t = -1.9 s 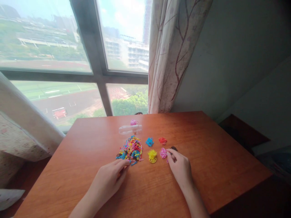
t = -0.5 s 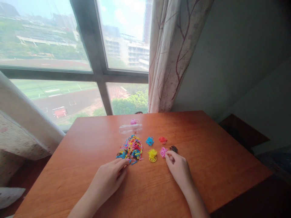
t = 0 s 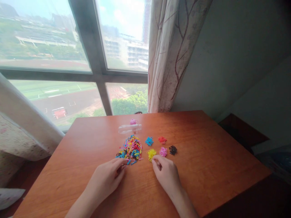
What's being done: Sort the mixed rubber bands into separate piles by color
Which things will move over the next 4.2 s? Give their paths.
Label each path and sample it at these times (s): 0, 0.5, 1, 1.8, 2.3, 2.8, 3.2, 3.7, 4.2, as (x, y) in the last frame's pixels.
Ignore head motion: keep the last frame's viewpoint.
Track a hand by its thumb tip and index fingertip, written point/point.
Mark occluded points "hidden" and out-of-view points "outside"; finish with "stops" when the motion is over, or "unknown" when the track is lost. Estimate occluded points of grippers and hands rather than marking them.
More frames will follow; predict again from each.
blue rubber band: (129, 162) (129, 161) (135, 159) (149, 140) hidden hidden hidden hidden hidden
pink rubber band: (140, 159) (140, 159) (140, 159) (140, 159) (140, 159) (141, 159) (141, 159) (162, 152) (165, 152)
black rubber band: hidden hidden hidden hidden (119, 169) (119, 169) (119, 169) (121, 169) (125, 167)
left hand: (122, 167)/(128, 165) (124, 164)/(127, 164) (133, 158)/(134, 159) (145, 138)/(146, 139) (127, 153)/(127, 154) (117, 161)/(118, 165) (115, 165)/(117, 168) (119, 170)/(120, 174) (124, 168)/(123, 173)
right hand: (155, 161)/(153, 163) (146, 169)/(144, 174) (145, 169)/(144, 174) (146, 170)/(142, 172) (145, 169)/(143, 174) (145, 163)/(143, 163) (144, 160)/(144, 163) (163, 156)/(162, 158) (167, 152)/(166, 155)

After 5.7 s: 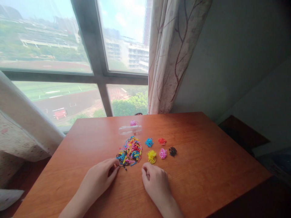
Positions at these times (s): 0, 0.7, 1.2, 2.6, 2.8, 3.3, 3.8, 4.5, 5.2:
black rubber band: hidden (132, 169) (135, 168) (172, 153) hidden hidden hidden hidden hidden
black rubber band: (123, 167) (127, 168) (129, 171) (130, 169) (140, 167) (173, 149) hidden hidden hidden
left hand: (117, 167)/(118, 171) (120, 172)/(123, 174) (122, 174)/(124, 178) (123, 171)/(126, 174) (133, 168)/(136, 171) (170, 150)/(169, 150) (162, 145)/(161, 144) (127, 161)/(129, 163) unknown
right hand: (146, 170)/(144, 174) (139, 173)/(137, 171) (140, 172)/(138, 175) (173, 154)/(172, 156) (161, 166)/(159, 169) (156, 171)/(152, 175) (156, 173)/(152, 176) (143, 165)/(141, 167) (139, 159)/(138, 160)

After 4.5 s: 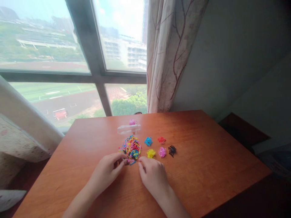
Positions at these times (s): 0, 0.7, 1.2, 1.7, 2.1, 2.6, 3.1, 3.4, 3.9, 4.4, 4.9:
blue rubber band: hidden (135, 156) (149, 145) (150, 143) hidden hidden hidden hidden hidden hidden hidden
blue rubber band: hidden hidden hidden (133, 163) (133, 163) (134, 162) (138, 156) (149, 141) hidden hidden hidden
right hand: (142, 164)/(140, 166) (139, 158)/(137, 159) (151, 148)/(149, 149) (153, 144)/(153, 146) (153, 146)/(152, 148) (147, 167)/(144, 171) (145, 176)/(142, 179) (145, 176)/(141, 179) (145, 177)/(141, 179) (143, 170)/(141, 173) (143, 161)/(142, 160)

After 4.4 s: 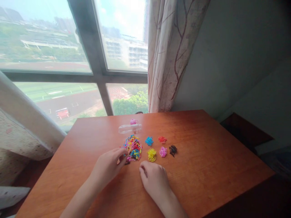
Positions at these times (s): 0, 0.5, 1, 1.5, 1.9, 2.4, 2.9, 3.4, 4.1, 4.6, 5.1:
red rubber band: hidden (141, 158) (140, 162) (165, 140) (164, 139) (164, 139) hidden hidden hidden hidden hidden
yellow rubber band: hidden hidden hidden hidden hidden hidden hidden hidden (136, 156) (132, 159) (141, 161)
left hand: (125, 157)/(127, 158) (126, 161)/(128, 164) (127, 162)/(129, 164) (127, 162)/(129, 166) (126, 163)/(129, 166) (125, 163)/(129, 165) (124, 160)/(126, 163) (121, 158)/(124, 154) (123, 161)/(124, 162) (127, 162)/(129, 159) (126, 163)/(131, 163)
right hand: (144, 169)/(142, 172) (144, 160)/(143, 159) (145, 162)/(144, 164) (169, 141)/(168, 142) (167, 139)/(167, 141) (167, 139)/(166, 140) (146, 150)/(145, 148) (139, 160)/(140, 159) (140, 158)/(139, 161) (135, 160)/(134, 163) (146, 162)/(144, 165)

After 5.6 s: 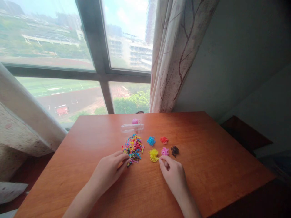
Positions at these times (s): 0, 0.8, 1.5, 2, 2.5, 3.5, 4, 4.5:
blue rubber band: (130, 157) (136, 159) (149, 140) (149, 140) hidden hidden hidden hidden
left hand: (128, 160)/(130, 162) (133, 161)/(135, 162) (148, 141)/(148, 142) (149, 141)/(149, 139) (131, 150)/(131, 151) (127, 158)/(129, 159) (129, 162)/(134, 158) (129, 162)/(132, 164)
right hand: (161, 159)/(159, 162) (147, 169)/(143, 172) (142, 177)/(137, 179) (142, 177)/(137, 179) (142, 177)/(138, 179) (135, 163)/(133, 165) (136, 163)/(133, 164) (138, 160)/(135, 162)

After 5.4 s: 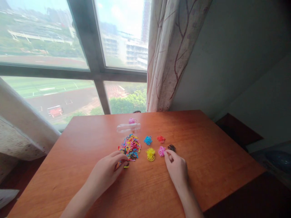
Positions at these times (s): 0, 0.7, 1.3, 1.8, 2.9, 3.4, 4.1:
red rubber band: (132, 160) (132, 160) (136, 163) (162, 138) hidden hidden hidden
black rubber band: hidden hidden (133, 164) (132, 163) (135, 162) (173, 149) hidden
left hand: (125, 162)/(129, 163) (124, 163)/(130, 163) (128, 165)/(135, 165) (127, 165)/(134, 165) (130, 162)/(133, 165) (166, 151)/(168, 153) (147, 145)/(148, 147)
right hand: (166, 152)/(164, 154) (150, 161)/(146, 161) (141, 166)/(137, 167) (165, 138)/(164, 140) (145, 170)/(141, 173) (147, 174)/(143, 177) (144, 172)/(141, 175)

